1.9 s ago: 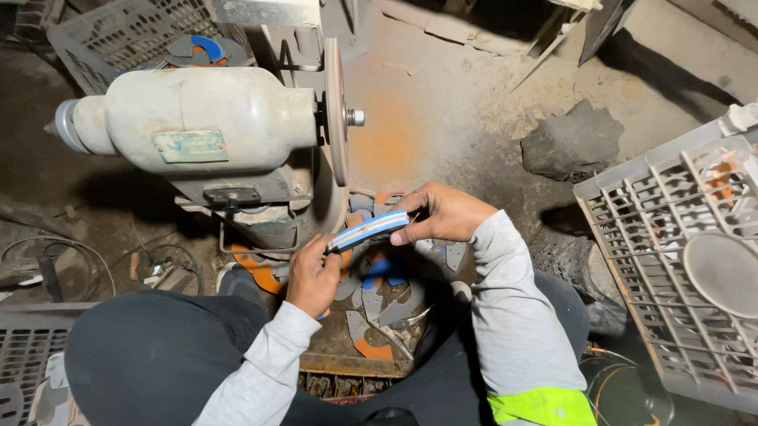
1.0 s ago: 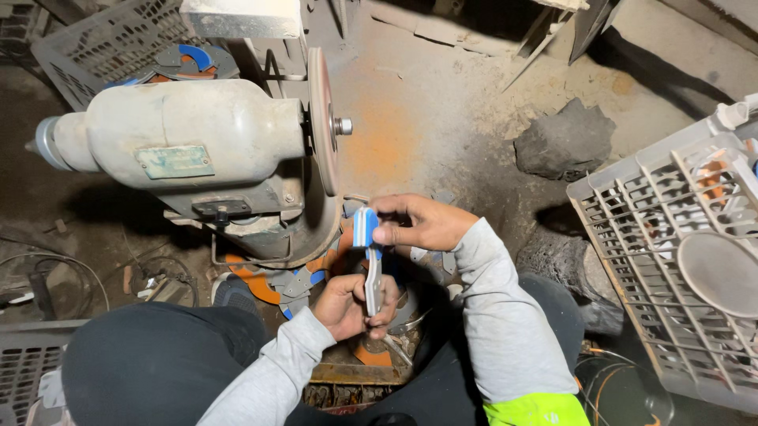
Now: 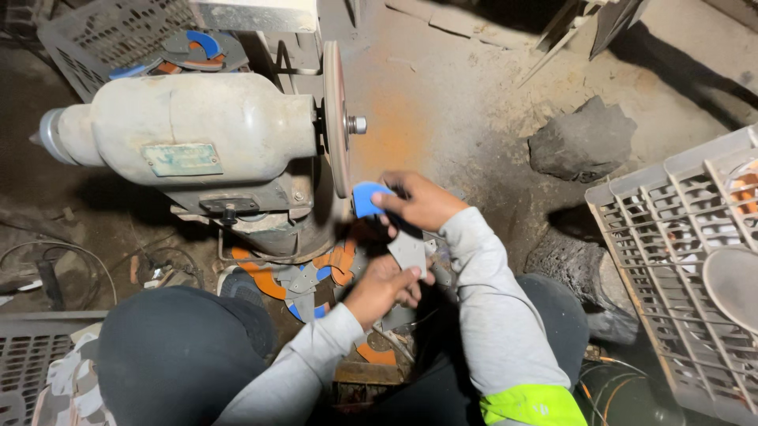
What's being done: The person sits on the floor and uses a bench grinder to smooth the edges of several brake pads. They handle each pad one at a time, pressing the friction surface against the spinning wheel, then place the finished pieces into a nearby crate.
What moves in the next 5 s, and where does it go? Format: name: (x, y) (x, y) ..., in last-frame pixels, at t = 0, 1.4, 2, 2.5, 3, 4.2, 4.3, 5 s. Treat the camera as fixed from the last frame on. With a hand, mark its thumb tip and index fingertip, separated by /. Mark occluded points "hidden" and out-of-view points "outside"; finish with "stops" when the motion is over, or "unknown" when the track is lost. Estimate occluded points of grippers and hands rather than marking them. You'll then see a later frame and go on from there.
curved blue and gray brake pad: (388, 225) (368, 202) (366, 202) (360, 207) (343, 235) (351, 211) (346, 213) (334, 241)
left hand: (414, 270)/(424, 269) (336, 210)/(339, 207) (336, 206)/(342, 204) (328, 210)/(336, 201) (316, 230)/(314, 214) (319, 206)/(329, 201) (316, 207)/(325, 204) (305, 230)/(303, 219)
right hand: (375, 197)/(380, 201) (388, 165)/(395, 172) (390, 163)/(396, 172) (383, 170)/(390, 178) (380, 217)/(380, 218) (379, 174)/(386, 188) (375, 177)/(382, 189) (373, 227)/(374, 230)

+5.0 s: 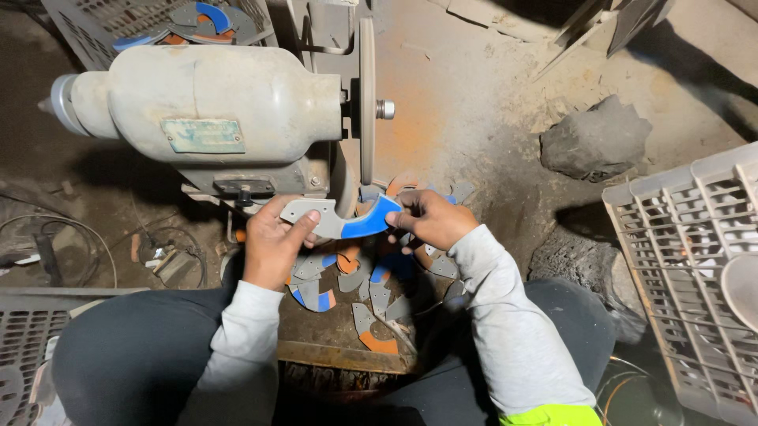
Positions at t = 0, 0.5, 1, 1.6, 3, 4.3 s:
curved blue and gray brake pad: (345, 227) (374, 200) (374, 194) (347, 207) (369, 195) (344, 216)
left hand: (315, 215)/(312, 203) (339, 197)/(345, 195) (339, 190)/(348, 187) (315, 196)/(318, 195) (334, 186)/(344, 184) (323, 212)/(323, 200)
right hand: (386, 214)/(385, 217) (406, 160)/(408, 176) (403, 150)/(409, 169) (387, 175)/(391, 189) (400, 155)/(405, 170) (392, 212)/(386, 212)

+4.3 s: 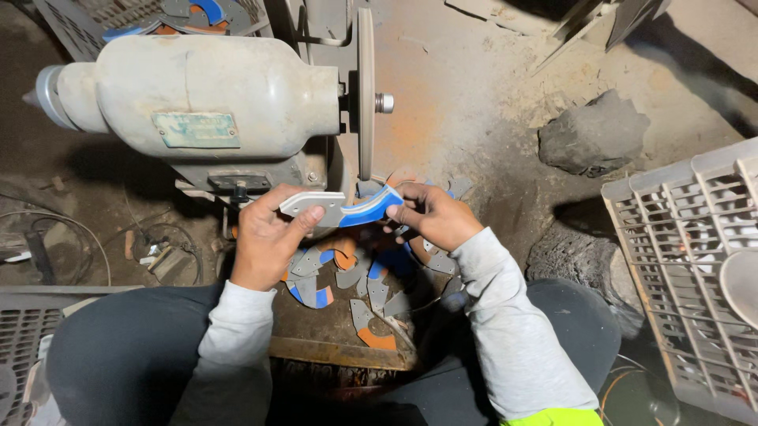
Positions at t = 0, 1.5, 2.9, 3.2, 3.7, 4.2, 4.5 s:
curved blue and gray brake pad: (341, 214) (336, 207) (378, 189) (380, 187) (380, 183) (374, 190) (366, 198)
left hand: (319, 210)/(319, 197) (303, 186)/(306, 190) (372, 214)/(368, 197) (373, 211)/(369, 194) (370, 206)/(365, 191) (360, 207)/(357, 192) (347, 210)/(345, 199)
right hand: (389, 210)/(383, 210) (377, 181)/(384, 200) (395, 160)/(401, 128) (393, 154)/(398, 122) (393, 152)/(401, 116) (390, 156)/(401, 125) (384, 168)/(399, 144)

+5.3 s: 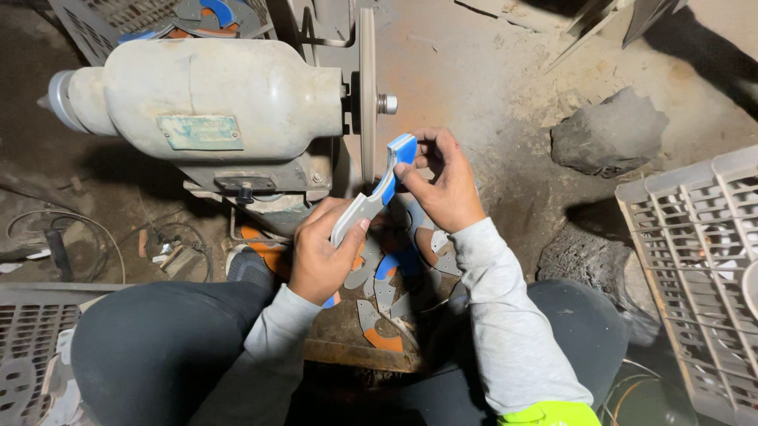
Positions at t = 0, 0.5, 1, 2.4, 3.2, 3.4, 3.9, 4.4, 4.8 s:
curved blue and gray brake pad: (379, 196) (381, 186) (362, 200) (357, 202) (357, 210) (372, 200) (358, 202) (326, 228) (374, 235)
left hand: (363, 219)/(364, 208) (366, 206)/(369, 202) (340, 211)/(344, 205) (335, 208)/(336, 196) (343, 229)/(347, 209) (354, 214)/(355, 199) (337, 209)/(339, 198) (315, 225)/(317, 210) (376, 293)/(392, 262)
right hand: (399, 169)/(409, 140) (397, 151)/(407, 123) (384, 169)/(397, 148) (383, 174)/(398, 157) (388, 199)/(396, 177) (398, 174)/(411, 151) (384, 176)/(400, 154) (365, 218)/(374, 204) (405, 222)/(407, 185)

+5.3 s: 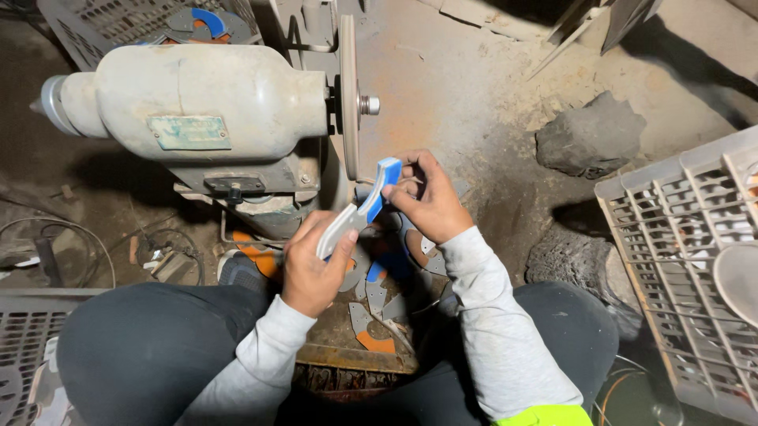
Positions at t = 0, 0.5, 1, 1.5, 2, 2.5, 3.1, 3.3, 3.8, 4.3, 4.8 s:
curved blue and gray brake pad: (365, 213) (356, 190) (340, 205) (323, 228) (349, 222) (357, 195) (357, 192) (343, 197) (330, 203) (331, 224) (345, 204)
left hand: (353, 233)/(351, 215) (342, 206)/(341, 192) (318, 204)/(318, 198) (311, 225)/(312, 215) (323, 221)/(323, 204) (328, 194)/(336, 191) (327, 190)/(336, 187) (316, 191)/(324, 187) (305, 195)/(313, 192) (310, 214)/(307, 202) (319, 193)/(323, 189)
right hand: (389, 193)/(398, 164) (378, 165)/(391, 139) (365, 180)/(383, 165) (362, 217)/(372, 206) (390, 196)/(391, 188) (395, 154)/(400, 162) (390, 147)/(397, 155) (382, 158)/(389, 165) (373, 173)/(383, 184) (377, 217)/(381, 209) (384, 174)/(390, 177)

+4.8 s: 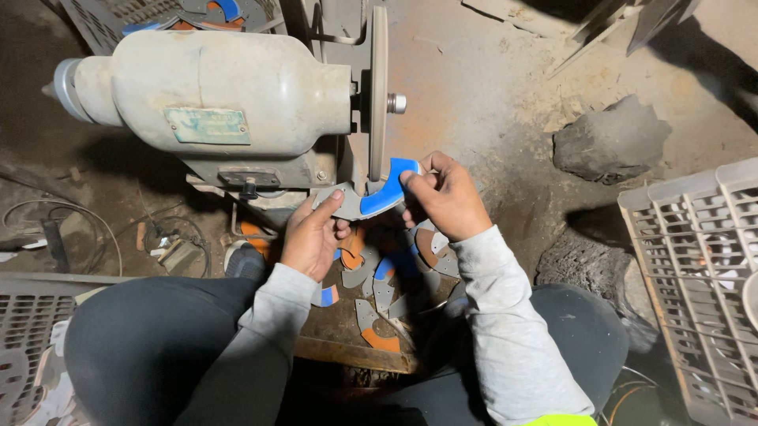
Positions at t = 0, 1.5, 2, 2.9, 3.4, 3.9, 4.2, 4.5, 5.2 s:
curved blue and gray brake pad: (362, 206) (329, 258) (337, 269) (378, 297) (377, 269) (385, 271) (394, 272) (402, 258) (402, 263)
left hand: (335, 193)/(339, 188) (286, 256)/(287, 246) (286, 251)/(297, 248) (303, 249)/(347, 269) (306, 227)/(336, 246) (329, 237)/(339, 233) (396, 296)/(399, 271) (403, 285)/(411, 274) (409, 286)/(412, 262)
right hand: (405, 177)/(411, 180) (410, 288)/(400, 259) (415, 248)/(399, 238) (401, 264)/(380, 301) (413, 233)/(377, 265) (405, 255)/(400, 271) (439, 230)/(416, 250) (469, 225)/(436, 208) (466, 215)/(437, 199)

